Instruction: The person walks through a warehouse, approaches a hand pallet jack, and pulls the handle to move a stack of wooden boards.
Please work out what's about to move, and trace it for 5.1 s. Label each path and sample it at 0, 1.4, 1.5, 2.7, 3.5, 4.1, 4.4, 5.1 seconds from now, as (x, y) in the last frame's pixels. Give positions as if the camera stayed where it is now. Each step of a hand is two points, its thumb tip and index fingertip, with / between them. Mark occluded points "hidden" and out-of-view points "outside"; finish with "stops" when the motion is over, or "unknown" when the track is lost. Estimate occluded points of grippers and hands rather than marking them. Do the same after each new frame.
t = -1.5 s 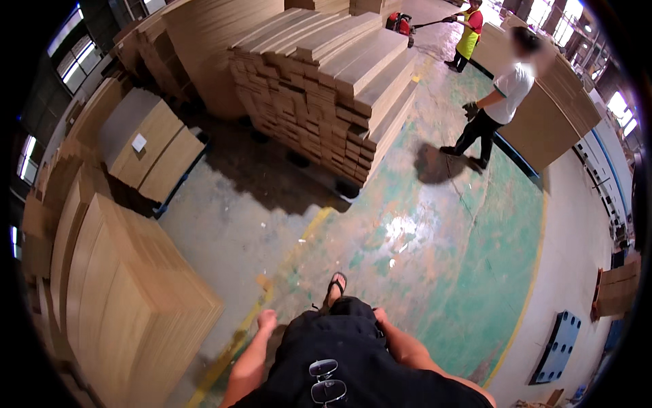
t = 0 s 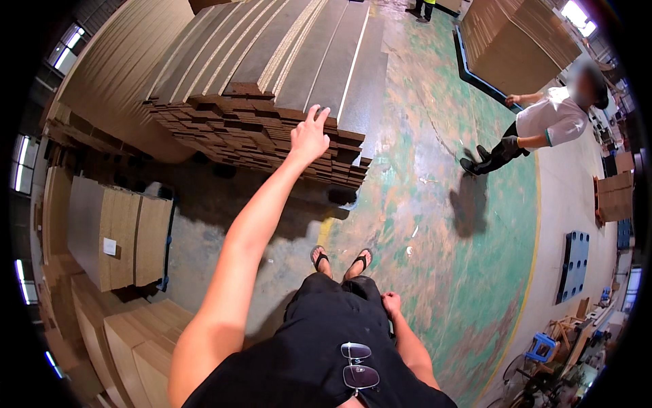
left hand: (325, 136)/(325, 110) (276, 160)/(280, 194) (284, 164)/(287, 192) (369, 276)/(357, 275) (395, 336)/(390, 333) (448, 347)/(444, 346) (459, 372)/(458, 370) outside
right hand: (385, 296)/(384, 296) (384, 289)/(384, 290) (383, 289)/(383, 291) (380, 339)/(379, 339) (342, 378)/(339, 378) outside (371, 384)/(370, 382) outside

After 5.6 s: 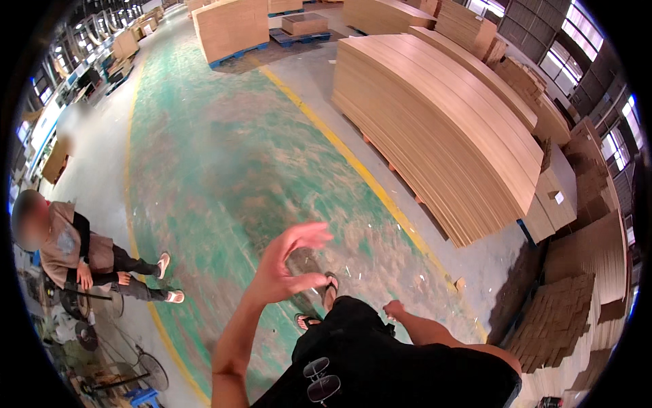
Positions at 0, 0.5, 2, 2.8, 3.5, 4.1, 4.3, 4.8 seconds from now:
left hand: (333, 287)/(329, 228) (471, 322)/(543, 254) (266, 367)/(262, 366) (220, 325)/(220, 324) (266, 311)/(269, 313) (280, 329)/(283, 327) (282, 339)/(282, 339) (292, 352)/(293, 352)
right hand: (385, 313)/(387, 311) (358, 297)/(361, 297) (359, 273)/(360, 272) (252, 259)/(252, 257) (210, 258)/(212, 257) (219, 313)/(220, 314) (240, 321)/(241, 321) (225, 309)/(225, 307)

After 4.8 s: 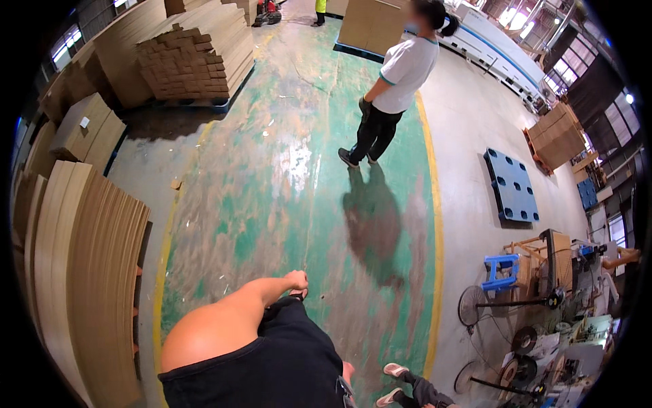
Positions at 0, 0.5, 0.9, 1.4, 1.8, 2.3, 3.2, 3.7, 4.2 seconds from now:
left hand: (306, 285)/(307, 283) (303, 295)/(302, 291) (279, 296)/(280, 294) (304, 290)/(303, 290) (307, 290)/(307, 289) (296, 296)/(297, 294) (292, 295)/(293, 292) (290, 279)/(289, 280) (284, 262)/(285, 263)
right hand: (338, 355)/(337, 355) (352, 346)/(351, 346) (347, 336)/(346, 337) (343, 352)/(342, 351) (342, 352)/(341, 352) (340, 353)/(339, 353) (338, 351)/(337, 351) (336, 341)/(336, 343) (340, 313)/(339, 317)

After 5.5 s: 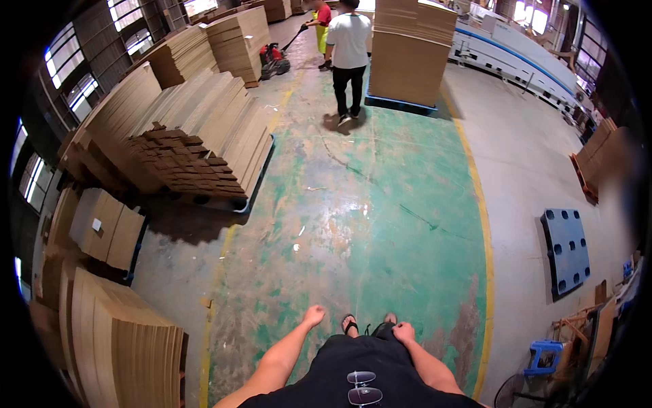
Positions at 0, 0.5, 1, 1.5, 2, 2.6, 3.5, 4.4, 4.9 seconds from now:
left hand: (324, 311)/(323, 310) (300, 294)/(299, 297) (297, 232)/(299, 232) (294, 142)/(295, 145) (305, 110)/(306, 112) (298, 89)/(298, 90) (290, 76)/(290, 77) (290, 34)/(290, 35) (295, 29)/(298, 33)
right hand: (394, 328)/(397, 329) (385, 276)/(389, 278) (370, 187)/(371, 188) (379, 159)/(378, 162) (363, 109)/(363, 112) (344, 81)/(344, 84) (311, 25)/(311, 26) (296, 13)/(297, 11) (296, 21)/(295, 22)

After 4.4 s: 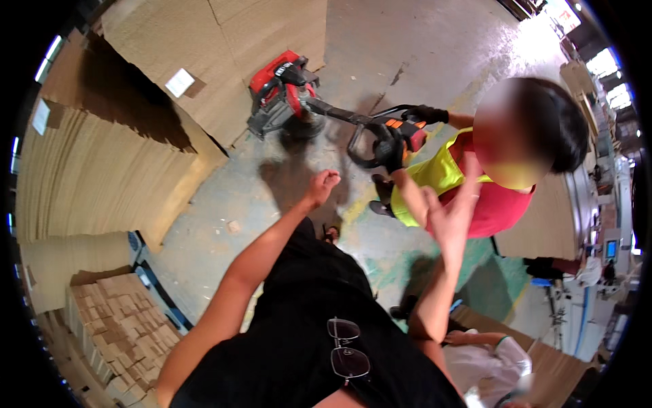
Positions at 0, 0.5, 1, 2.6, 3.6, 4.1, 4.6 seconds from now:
red and black pallet jack: (292, 99) (292, 99) (301, 36) (331, 72) (302, 61) (313, 54) (333, 56)
tall stack of wooden boards with white label: (219, 56) (219, 56) (219, 56) (219, 56) (243, 9) outside outside
left hand: (338, 179)/(338, 175) (385, 140)/(385, 150) (350, 74)/(343, 76) (338, 165)/(340, 159) (355, 154)/(350, 149) (398, 128)/(387, 127) (433, 49)/(426, 54)
right hand: (420, 194)/(452, 157) (398, 157)/(397, 150) (367, 43)/(371, 30) (387, 129)/(368, 121) (380, 110)/(367, 106) (440, 79)/(435, 77) (455, 169)/(452, 175)

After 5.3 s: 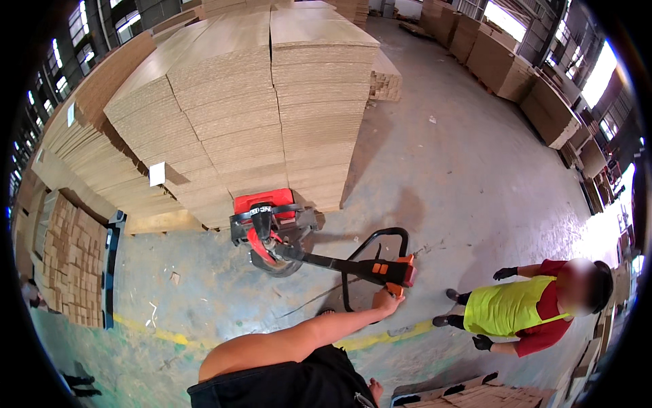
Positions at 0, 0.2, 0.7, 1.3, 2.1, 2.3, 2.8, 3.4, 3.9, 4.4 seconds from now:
red and black pallet jack: (275, 240) (265, 238) (266, 235) (263, 245) (217, 252) (198, 259) (182, 285) (164, 329) (148, 364) (148, 401)
tall stack of wooden boards with white label: (250, 117) (237, 119) (232, 119) (227, 135) (167, 150) (153, 155) (126, 175) (93, 214) (67, 257) (65, 323)
left hand: (403, 296)/(392, 291) (403, 289)/(392, 285) (411, 274)/(399, 273) (409, 274)/(396, 275) (308, 377)/(303, 360) (267, 392)/(268, 371) outside/(209, 395) outside outside outside
right hand: (370, 380)/(370, 380) (377, 370)/(374, 370) (372, 376)/(373, 376) (419, 368)/(418, 370) (365, 401)/(382, 391) (330, 400)/(348, 378) outside/(257, 406) outside outside outside

